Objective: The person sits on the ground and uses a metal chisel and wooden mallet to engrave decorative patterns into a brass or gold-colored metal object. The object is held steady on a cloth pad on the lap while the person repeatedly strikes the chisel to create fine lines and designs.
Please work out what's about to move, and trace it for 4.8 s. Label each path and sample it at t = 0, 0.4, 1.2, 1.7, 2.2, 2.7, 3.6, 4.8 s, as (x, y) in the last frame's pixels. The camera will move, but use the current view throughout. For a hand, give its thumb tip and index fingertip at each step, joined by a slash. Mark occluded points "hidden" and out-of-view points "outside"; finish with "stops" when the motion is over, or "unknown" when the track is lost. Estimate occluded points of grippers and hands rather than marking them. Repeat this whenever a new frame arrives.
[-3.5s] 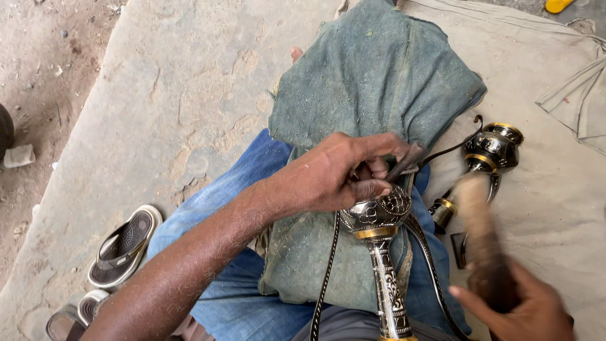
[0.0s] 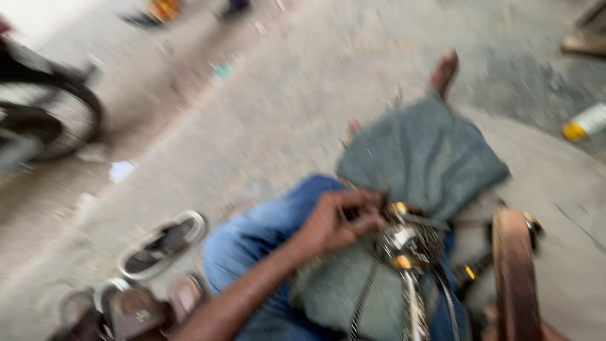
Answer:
small metal chisel: (383, 204) (417, 200) (427, 204) (406, 201) (405, 203) (429, 214) (435, 238) (389, 207)
wooden stick mallet: (516, 279) outside (585, 159) (531, 184) (547, 206) (570, 234) outside (516, 144)
left hand: (383, 223)/(385, 204) (413, 223)/(419, 196) (418, 229)/(426, 197) (412, 227)/(402, 197) (411, 229)/(404, 195) (419, 234)/(427, 201) (423, 243)/(445, 233) (398, 229)/(385, 203)
right hand: (545, 316)/(551, 296) outside (562, 248)/(537, 253) (594, 214)/(601, 197) (577, 238)/(589, 216) (578, 301)/(601, 281) outside (587, 214)/(557, 189)

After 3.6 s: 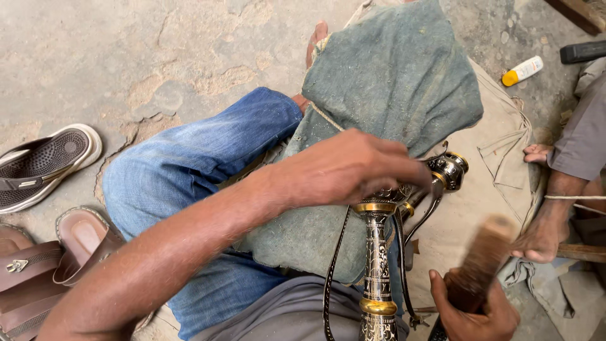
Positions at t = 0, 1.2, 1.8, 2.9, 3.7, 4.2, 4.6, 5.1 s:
small metal chisel: (422, 183) (368, 140) (362, 148) (409, 173) (415, 231) (375, 164) (365, 160) (365, 161)
wooden stick mallet: (475, 275) (498, 81) (599, 180) (543, 198) (519, 309) (529, 220) (527, 151) (473, 140)
left hand: (407, 187)/(436, 178) (374, 167)/(365, 135) (374, 171)/(360, 149) (391, 190)/(410, 158) (395, 223)/(417, 220) (378, 186)/(363, 170) (375, 183)/(354, 168) (375, 185)/(356, 172)
right hand: (444, 278)/(465, 272) (535, 160)/(518, 134) (529, 143)/(503, 100) (517, 241)/(536, 212) (486, 257)/(502, 258) (470, 253)/(482, 247) (557, 224)/(549, 198) (574, 199)/(559, 158)

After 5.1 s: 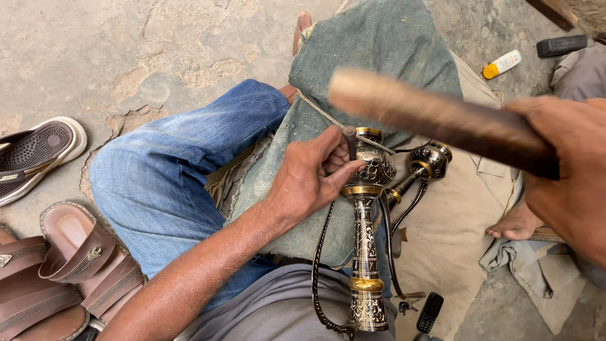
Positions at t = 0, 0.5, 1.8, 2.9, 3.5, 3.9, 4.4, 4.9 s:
small metal chisel: (351, 144) (387, 162) (401, 177) (408, 189) (365, 157) (362, 157) (384, 173) (391, 154)
wooden stick mallet: (454, 123) (534, 156) (499, 240) (518, 221) (519, 192) (490, 167) (507, 170) (526, 286)
left hand: (361, 167)/(343, 155) (376, 179)/(388, 154) (378, 182)/(405, 165) (382, 194)/(419, 178) (366, 178)/(365, 153) (365, 177)/(364, 151) (375, 188)/(387, 164) (384, 167)/(403, 150)
right hand: (547, 176)/(533, 137) (515, 211)/(521, 195) (435, 248)/(444, 246) (454, 235)/(468, 229) (483, 228)/(503, 204) (520, 225)/(525, 181) (516, 240)/(516, 200) (490, 241)/(512, 247)

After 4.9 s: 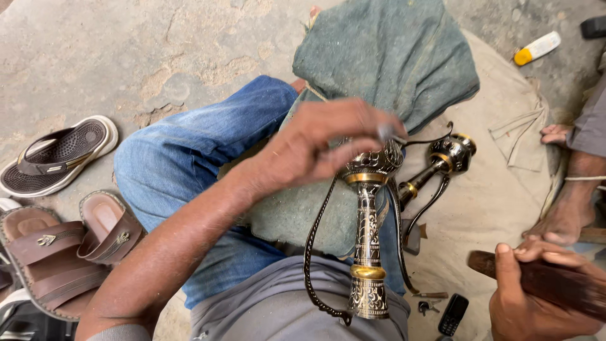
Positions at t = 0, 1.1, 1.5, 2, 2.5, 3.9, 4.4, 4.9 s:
small metal chisel: (385, 135) (401, 162) (387, 114) (397, 115) (395, 122) (383, 125) (385, 133) (384, 130)
wooden stick mallet: (549, 283) (557, 228) (443, 201) (516, 155) (495, 164) (538, 225) (546, 154) (497, 164)
left hand: (379, 149)/(398, 130) (382, 170)/(413, 151) (374, 139)/(398, 103) (380, 140)/(409, 99) (378, 144)/(406, 109) (369, 147)/(388, 113) (371, 152)/(390, 122) (372, 148)/(391, 118)
right hand: (509, 234)/(533, 239) (494, 237)/(512, 228) (462, 245)/(473, 218) (512, 201)/(521, 193) (518, 203)/(523, 191) (515, 188)/(539, 167) (508, 203)/(526, 179) (508, 212)/(517, 187)

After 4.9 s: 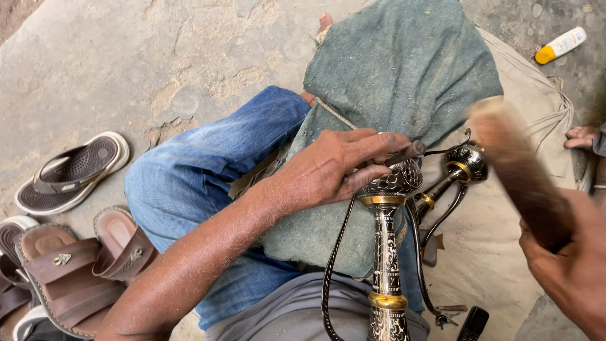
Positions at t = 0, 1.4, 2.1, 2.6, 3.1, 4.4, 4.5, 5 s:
small metal chisel: (403, 154) (437, 203) (434, 199) (424, 188) (393, 173) (433, 194) (439, 203) (443, 179)
wooden stick mallet: (523, 178) (479, 248) (561, 236) (502, 217) (560, 191) (575, 236) (492, 234) (492, 223)
left hand: (391, 173)/(410, 141) (413, 201)/(449, 194) (406, 204)/(441, 188) (402, 200)/(427, 174) (396, 192)/(397, 163) (412, 204)/(434, 185) (409, 205)/(441, 191) (419, 191)/(454, 168)
right hand: (536, 230)/(546, 204) (454, 256)/(477, 256) (491, 242)/(508, 232) (515, 251)/(531, 225) (545, 235)/(557, 210) (511, 248)/(533, 239) (495, 249)/(507, 248) (452, 253)/(464, 246)

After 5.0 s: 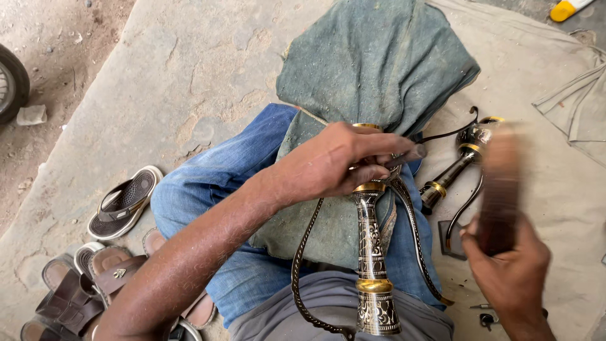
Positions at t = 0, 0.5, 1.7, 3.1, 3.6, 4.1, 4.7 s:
small metal chisel: (406, 156) (423, 178) (365, 145) (375, 158) (351, 145) (330, 134) (376, 142)
wooden stick mallet: (499, 199) (532, 219) (588, 169) (485, 170) (486, 193) (501, 231) (514, 238)
left hand: (386, 172)/(414, 143) (400, 167)/(439, 167) (369, 170)/(368, 142) (377, 175)/(372, 159) (387, 181)/(400, 156) (341, 157)/(327, 149) (367, 163)/(373, 142)
right hand: (460, 237)/(472, 228) (472, 216)/(488, 213) (533, 208)/(538, 179) (558, 205)/(551, 158) (530, 237)/(539, 199) (459, 234)/(475, 225) (453, 219)/(466, 213)

